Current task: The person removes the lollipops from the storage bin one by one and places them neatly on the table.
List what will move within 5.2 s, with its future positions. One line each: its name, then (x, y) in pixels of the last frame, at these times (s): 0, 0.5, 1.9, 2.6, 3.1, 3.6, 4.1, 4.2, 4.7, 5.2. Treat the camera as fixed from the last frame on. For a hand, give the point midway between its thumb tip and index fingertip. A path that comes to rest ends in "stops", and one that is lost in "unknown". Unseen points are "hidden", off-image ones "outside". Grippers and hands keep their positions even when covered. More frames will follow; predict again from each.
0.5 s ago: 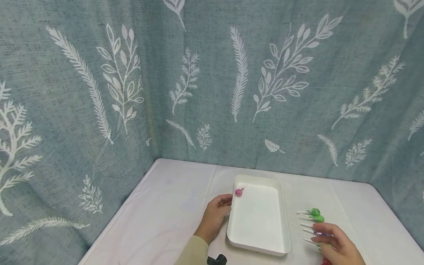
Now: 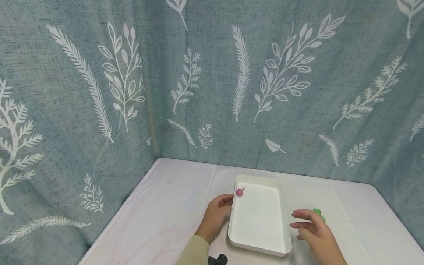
pink lollipop: (240, 192) (240, 192) (240, 192) (240, 192) (239, 199) (242, 195) (250, 185) (253, 183) (254, 185) (258, 187)
right hand: (286, 216) (271, 207) (241, 181) (232, 188) (228, 197) (230, 193) (239, 183) (242, 181) (244, 182) (247, 185)

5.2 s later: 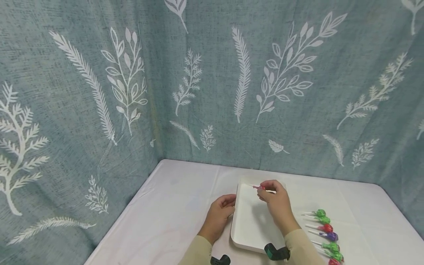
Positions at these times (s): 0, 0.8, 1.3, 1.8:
pink lollipop: (262, 188) (274, 202) (286, 208) (299, 222)
right hand: (250, 185) (263, 197) (275, 204) (286, 217)

